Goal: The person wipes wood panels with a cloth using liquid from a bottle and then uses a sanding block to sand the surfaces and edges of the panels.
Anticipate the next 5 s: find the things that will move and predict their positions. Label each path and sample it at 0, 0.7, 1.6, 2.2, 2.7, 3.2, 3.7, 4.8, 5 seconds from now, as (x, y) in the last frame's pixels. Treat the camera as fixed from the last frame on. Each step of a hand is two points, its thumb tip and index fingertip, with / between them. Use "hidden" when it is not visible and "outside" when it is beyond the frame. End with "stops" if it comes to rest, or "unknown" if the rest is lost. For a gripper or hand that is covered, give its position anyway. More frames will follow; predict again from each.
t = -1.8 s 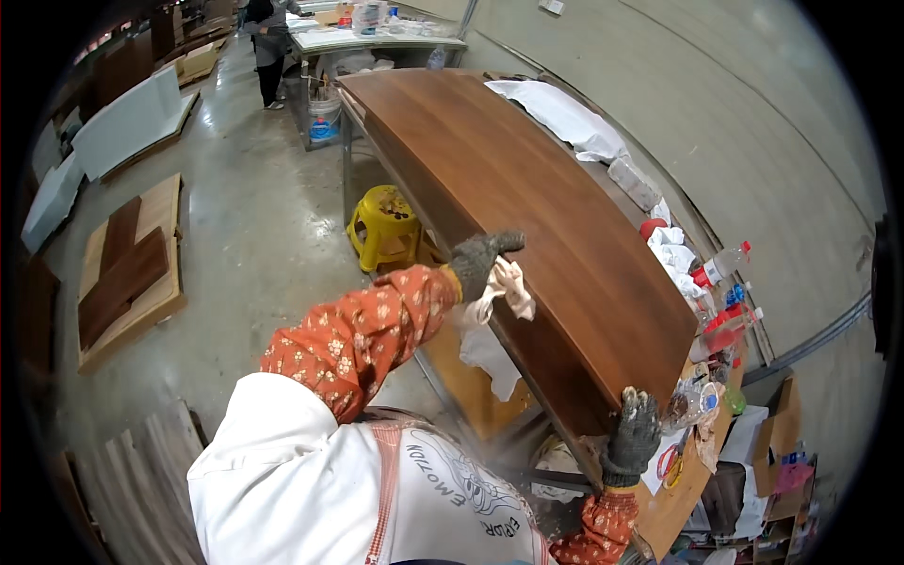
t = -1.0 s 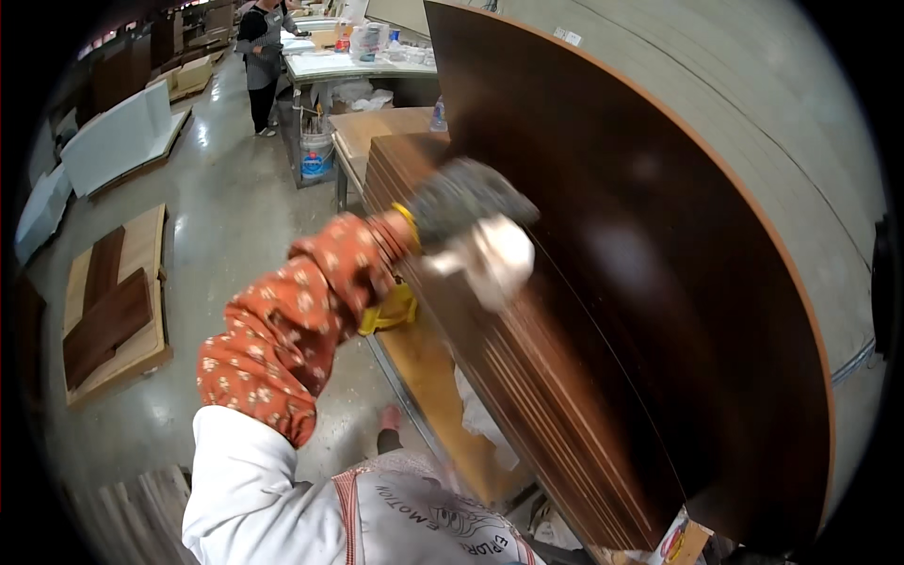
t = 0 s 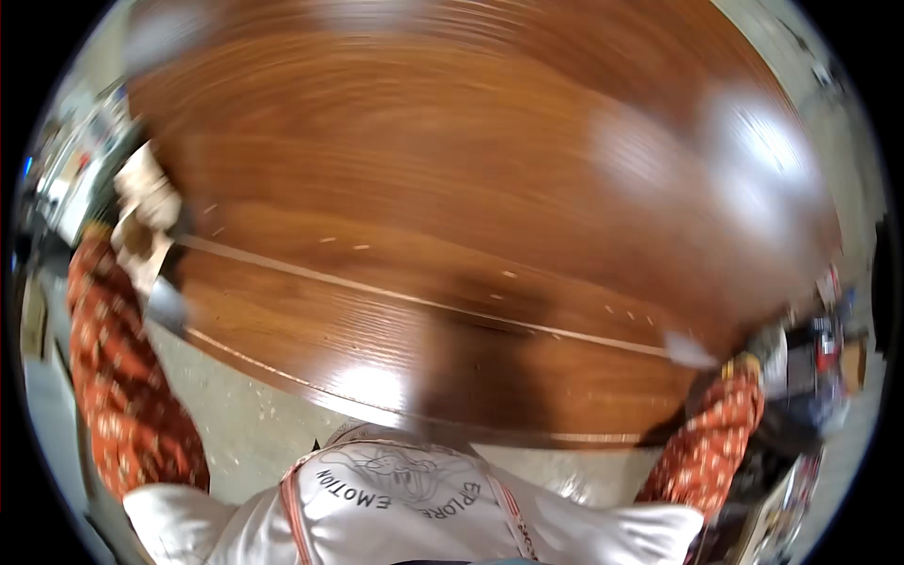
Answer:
dark brown wood panel: (466, 184) (158, 408) outside outside outside outside (192, 564) (205, 562) (202, 561)
cream wiping cloth: (144, 201) (211, 564) outside outside hidden outside outside outside outside
left hand: (256, 148)/(246, 130) outside outside unknown
right hand: (755, 263)/(753, 258) outside (152, 420)/(153, 397) (153, 447)/(155, 428) (188, 476)/(193, 465) (176, 474)/(183, 465) (200, 507)/(195, 493) (229, 544)/(224, 530) (210, 535)/(219, 525)

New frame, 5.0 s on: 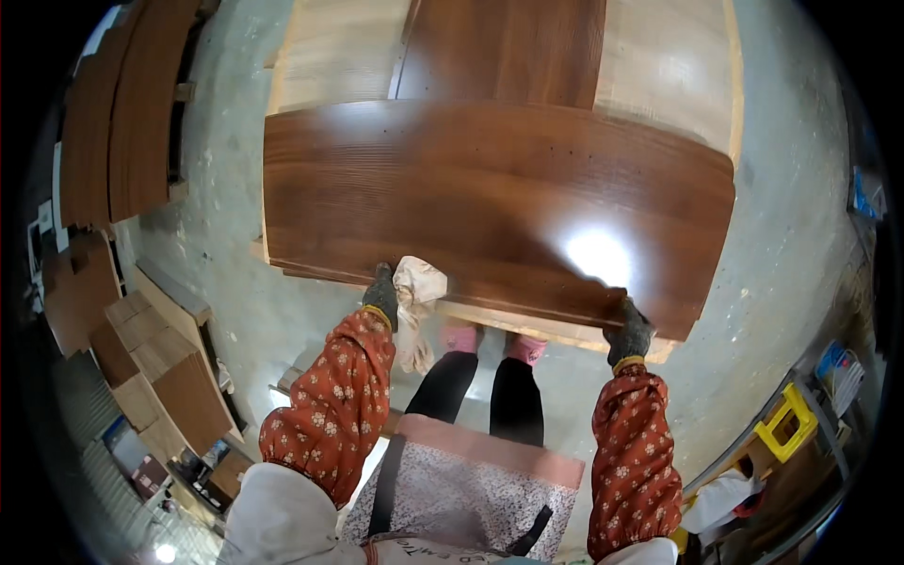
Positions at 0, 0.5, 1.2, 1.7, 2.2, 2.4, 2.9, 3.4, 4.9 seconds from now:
dark brown wood panel: (497, 209) (512, 193) stops
cream wiping cloth: (417, 299) (418, 318) (651, 509) outside outside outside outside outside hidden
left hand: (380, 263)/(406, 276) (426, 305)/(425, 283) (663, 484)/(681, 454) outside/(725, 556) outside outside unknown
right hand: (621, 301)/(632, 306) (540, 334)/(531, 314) (660, 536)/(669, 515) outside outside outside outside outside outside

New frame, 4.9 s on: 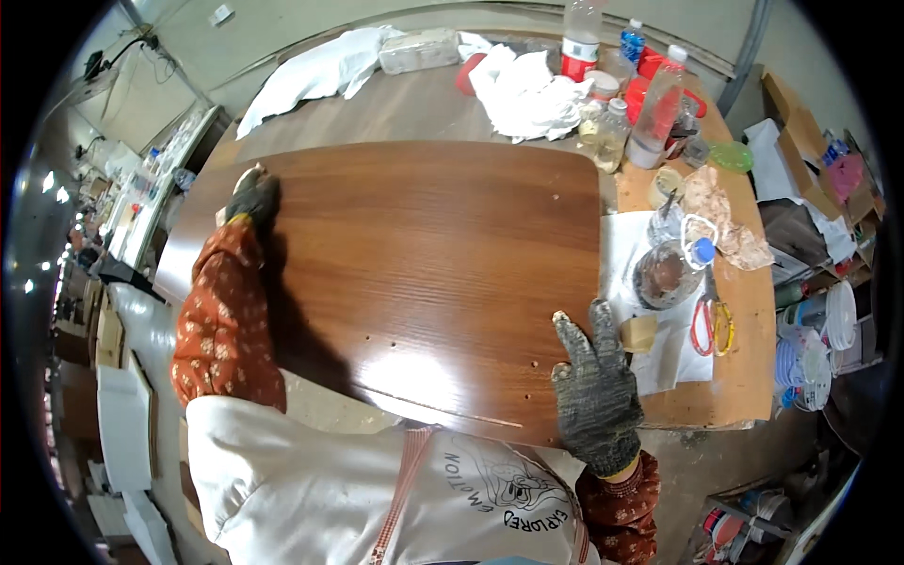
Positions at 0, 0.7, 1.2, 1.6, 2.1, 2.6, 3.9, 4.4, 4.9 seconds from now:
cream wiping cloth: (243, 189) (351, 147) (263, 189) (183, 230) (171, 262) (223, 280) (281, 281) (367, 273) (368, 272)
yellowish sanding block: (638, 333) hidden hidden hidden hidden hidden (634, 334) (655, 335) (642, 355)
left hand: (254, 183)/(248, 172) (412, 143)/(414, 129) (259, 186)/(279, 185) (198, 226)/(194, 213) (187, 267)/(185, 253) (219, 311)/(221, 289) (276, 314)/(278, 285) (381, 302)/(393, 275) (382, 312)/(389, 279)
right hand: (561, 374)/(560, 326) (629, 399)/(647, 365) (672, 386)/(694, 365) (691, 374)/(710, 355) (677, 371)/(697, 373) (618, 375)/(644, 365) (626, 345)/(653, 323) (653, 344)/(672, 333) (651, 391)/(665, 344)

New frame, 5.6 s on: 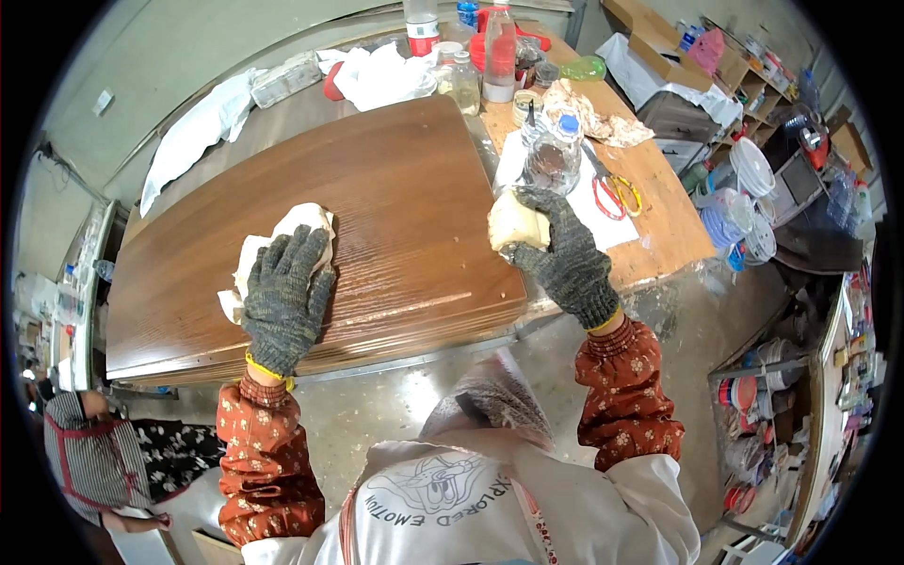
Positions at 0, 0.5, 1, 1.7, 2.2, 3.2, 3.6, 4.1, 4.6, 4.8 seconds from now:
cream wiping cloth: (285, 243) (288, 246) (286, 245) (284, 243) (272, 256) (283, 264) (211, 395) (313, 477) (364, 518) (380, 539)
yellowish sanding block: (516, 223) (454, 81) (514, 276) (542, 311) (557, 305) (532, 319) (503, 330) (465, 349) (222, 362) (186, 368)
left hand: (325, 274)/(316, 236) (311, 293)/(306, 255) (308, 285)/(305, 248) (306, 275)/(305, 240) (301, 274)/(297, 243) (301, 288)/(301, 257) (233, 424)/(210, 406) (319, 489)/(301, 478) (381, 526)/(363, 525) (380, 537)/(370, 535)
right hand: (504, 246)/(524, 193) (445, 93)/(455, 67) (520, 292)/(498, 244) (552, 334)/(539, 293) (529, 331)/(559, 292) (570, 321)/(548, 322) (512, 333)/(476, 325) (480, 344)/(438, 360) (235, 362)/(211, 384) (199, 354)/(174, 364)

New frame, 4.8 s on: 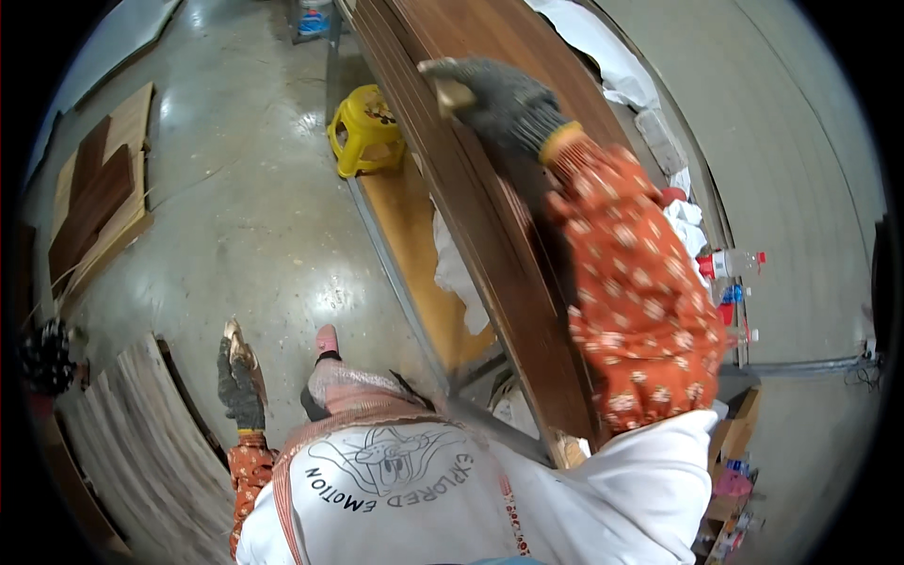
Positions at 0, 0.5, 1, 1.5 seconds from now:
cream wiping cloth: (237, 343) (258, 207) (230, 252) (248, 150)
yellowish sanding block: (452, 93) (492, 159) (423, 34) outside
left hand: (243, 345)/(236, 328) (252, 217)/(252, 204) (223, 249)/(221, 244) (240, 146)/(243, 143)
right hand: (475, 115)/(456, 77) (518, 181)/(477, 135) (436, 42)/(410, 16) outside

